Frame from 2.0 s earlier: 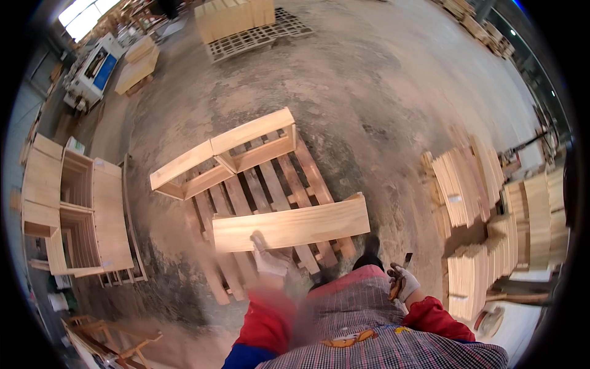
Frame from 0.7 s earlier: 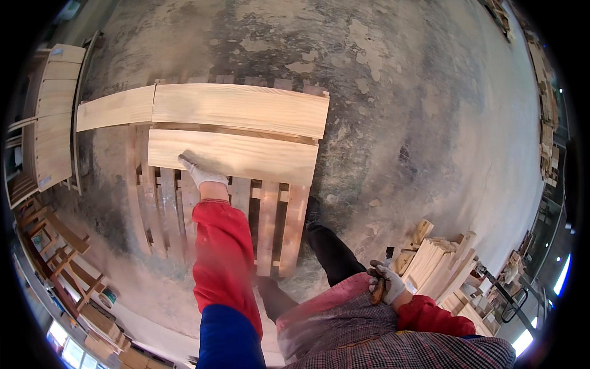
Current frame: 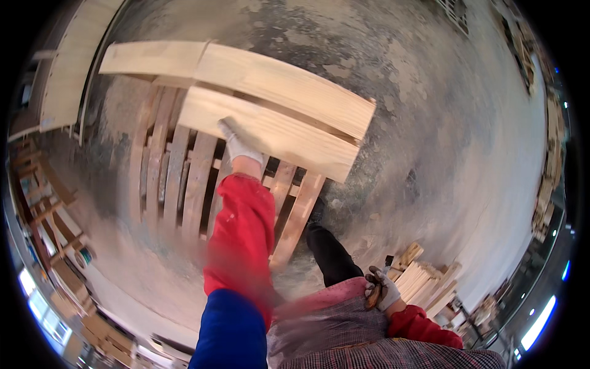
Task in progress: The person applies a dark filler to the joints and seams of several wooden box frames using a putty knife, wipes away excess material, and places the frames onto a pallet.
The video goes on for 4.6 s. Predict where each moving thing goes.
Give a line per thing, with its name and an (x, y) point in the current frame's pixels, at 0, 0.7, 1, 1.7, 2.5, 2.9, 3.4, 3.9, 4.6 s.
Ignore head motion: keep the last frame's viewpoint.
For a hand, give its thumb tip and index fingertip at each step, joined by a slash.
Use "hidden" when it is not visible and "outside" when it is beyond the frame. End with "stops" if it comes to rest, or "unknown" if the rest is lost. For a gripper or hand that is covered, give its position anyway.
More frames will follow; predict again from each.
wooden box frame: (267, 136) (256, 125) stops
putty knife with wooden handle: (379, 281) (336, 278) (214, 319) (114, 256) (18, 221) hidden hidden hidden (16, 168)
left hand: (216, 120)/(236, 115) (241, 322)/(243, 325) (258, 345)/(258, 343) (127, 310)/(129, 306) (29, 236)/(29, 232) (16, 201)/(17, 198) unknown
right hand: (379, 272)/(372, 268) (328, 268)/(326, 268) (198, 309)/(201, 306) (109, 252)/(112, 254) unknown

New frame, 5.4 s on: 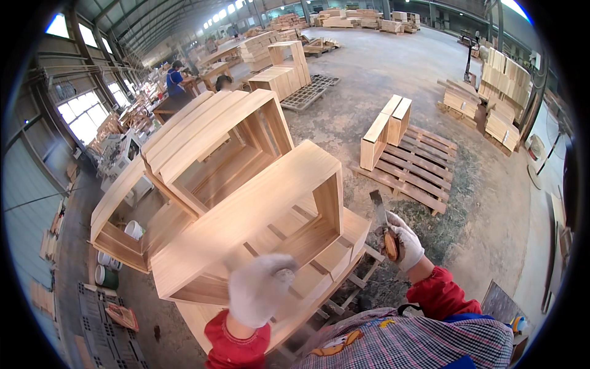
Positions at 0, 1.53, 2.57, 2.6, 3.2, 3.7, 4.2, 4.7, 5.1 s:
wooden box frame: (254, 231) (257, 216) (258, 216) (258, 216) (257, 216) (262, 217) (254, 218) stops
putty knife with wooden handle: (384, 224) (331, 181) (329, 175) (329, 174) (323, 167) (347, 246) (341, 241) stops
left hand: (290, 275)/(277, 244) (221, 229)/(215, 189) (219, 223)/(215, 187) (219, 223)/(215, 186) (213, 215)/(209, 186) (201, 193)/(198, 171) (192, 184)/(189, 168) stops
right hand: (390, 229)/(382, 212) (339, 195)/(330, 177) (341, 193)/(331, 176) (341, 192)/(331, 176) (339, 185)/(326, 168) (354, 255)/(347, 242) (347, 249)/(342, 237) stops

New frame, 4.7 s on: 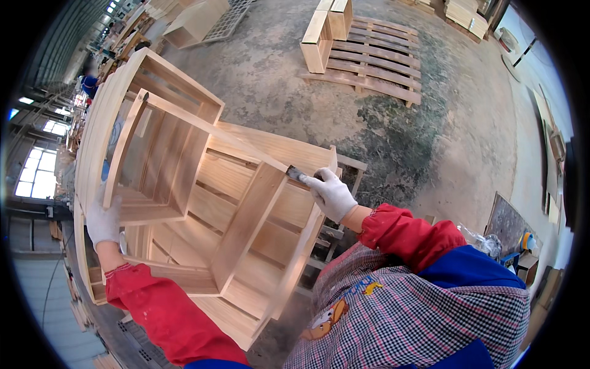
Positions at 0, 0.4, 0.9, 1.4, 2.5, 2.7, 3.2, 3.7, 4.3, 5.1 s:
wooden box frame: (194, 196) (194, 194) (194, 194) (195, 197) (193, 195) (194, 194) (196, 195) (186, 258) (204, 220) (205, 238)
putty knife with wooden handle: (303, 179) (302, 181) (302, 180) (308, 184) (303, 181) (300, 177) (312, 187) (335, 230) (379, 256) (194, 323)
left hand: (116, 198)/(106, 182) (115, 198)/(105, 183) (114, 196)/(106, 182) (114, 196)/(108, 181) (110, 196)/(99, 185) (111, 194)/(101, 183) (115, 205)/(104, 187) (180, 296)/(145, 272) (142, 284)/(143, 270) (146, 277)/(150, 254)
right hand: (317, 191)/(303, 177) (315, 192)/(302, 180) (313, 191)/(302, 179) (322, 194)/(309, 182) (319, 191)/(304, 178) (315, 189)/(302, 176) (319, 197)/(312, 183) (347, 231)/(326, 212) (377, 243)/(363, 227) (214, 327)/(192, 326)

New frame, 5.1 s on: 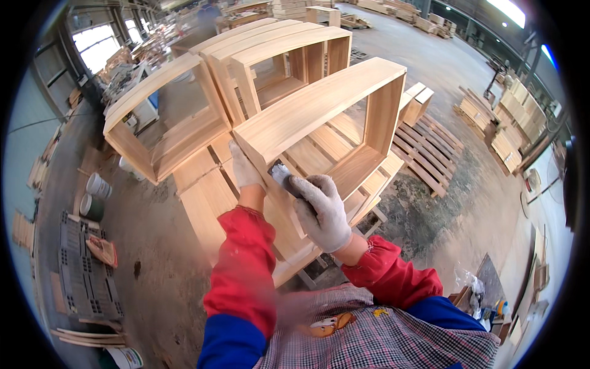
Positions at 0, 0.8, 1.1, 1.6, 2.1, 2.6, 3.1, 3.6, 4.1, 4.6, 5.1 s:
wooden box frame: (321, 148) (312, 133) (309, 134) (308, 131) (308, 132) (307, 131) (303, 129) (299, 137) (283, 148) stops
putty knife with wooden handle: (290, 183) (276, 159) (284, 153) (269, 162) (267, 160) (271, 155) (262, 151) (289, 212) (303, 249) stops
left hand: (230, 141)/(245, 133) (219, 117)/(241, 121) (217, 115)/(237, 120) (218, 115)/(236, 118) (218, 115)/(238, 119) (218, 114)/(235, 118) (214, 115)/(234, 115) (205, 110)/(226, 108) (197, 99)/(214, 109) (195, 102)/(212, 111) (193, 104)/(208, 109)
right hand: (300, 203)/(295, 179) (288, 175)/(278, 153) (294, 172)/(284, 148) (284, 190)/(272, 163) (295, 188)/(274, 162) (292, 179)/(275, 155) (279, 181)/(267, 152) (301, 233)/(292, 212) (309, 265)/(306, 247) stops

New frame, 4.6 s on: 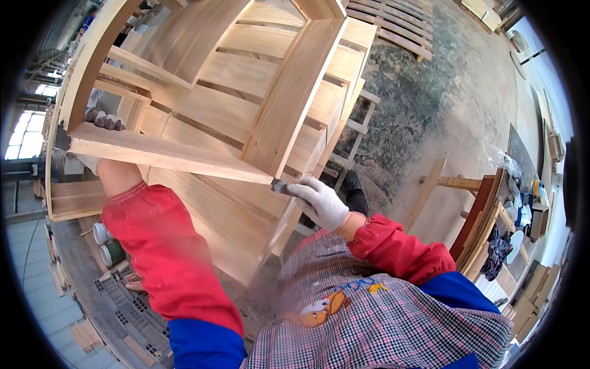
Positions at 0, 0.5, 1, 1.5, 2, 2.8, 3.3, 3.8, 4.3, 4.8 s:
wooden box frame: (201, 81) (204, 80) (216, 59) (193, 88) (206, 99) hidden hidden hidden hidden hidden
putty knife with wooden handle: (289, 190) (287, 189) (316, 175) (359, 174) (389, 182) (463, 274) (455, 284) (499, 258) (498, 268) (484, 286)
clear plastic bag of dark filler: (508, 165) (508, 165) (508, 165) (508, 165) (508, 165) (508, 165) (500, 178) (509, 220) (515, 251) (508, 278)
left hand: (74, 124)/(96, 114) (78, 125)/(94, 115) (82, 137)/(110, 98) (99, 201)/(123, 173) (201, 204)/(176, 188) (492, 194)/(496, 188) (496, 178)/(509, 178) (502, 214)/(511, 211) (500, 233)/(510, 241) (495, 256)/(497, 266)
right hand: (304, 201)/(288, 186) (307, 201)/(292, 187) (332, 187)/(319, 173) (362, 188)/(357, 170) (388, 196)/(386, 176) (466, 274)/(466, 264) (458, 286)/(457, 279) (497, 269)/(496, 256) (494, 285)/(494, 269) (480, 301)/(480, 287)

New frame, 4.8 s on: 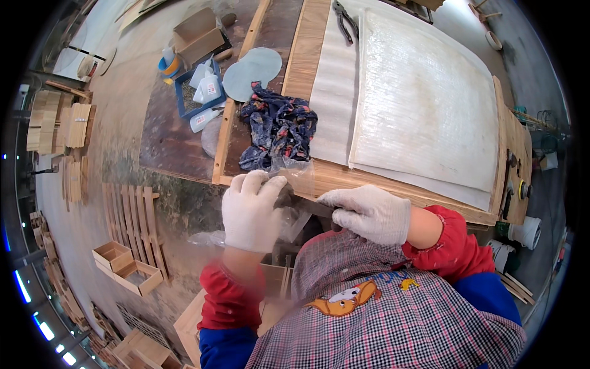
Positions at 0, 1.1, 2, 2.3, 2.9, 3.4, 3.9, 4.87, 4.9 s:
wooden box frame: hidden (234, 349) outside outside outside stops
putty knife with wooden handle: (315, 208) (382, 198) outside outside outside outside outside outside outside
clear plastic bag of dark filler: (281, 196) (305, 165) outside outside hidden hidden hidden hidden hidden
left hand: (269, 204)/(280, 180) (333, 150)/(321, 128) outside outside outside outside outside outside outside
right hand: (339, 218)/(321, 204) (395, 193)/(366, 183) outside outside outside outside outside outside outside

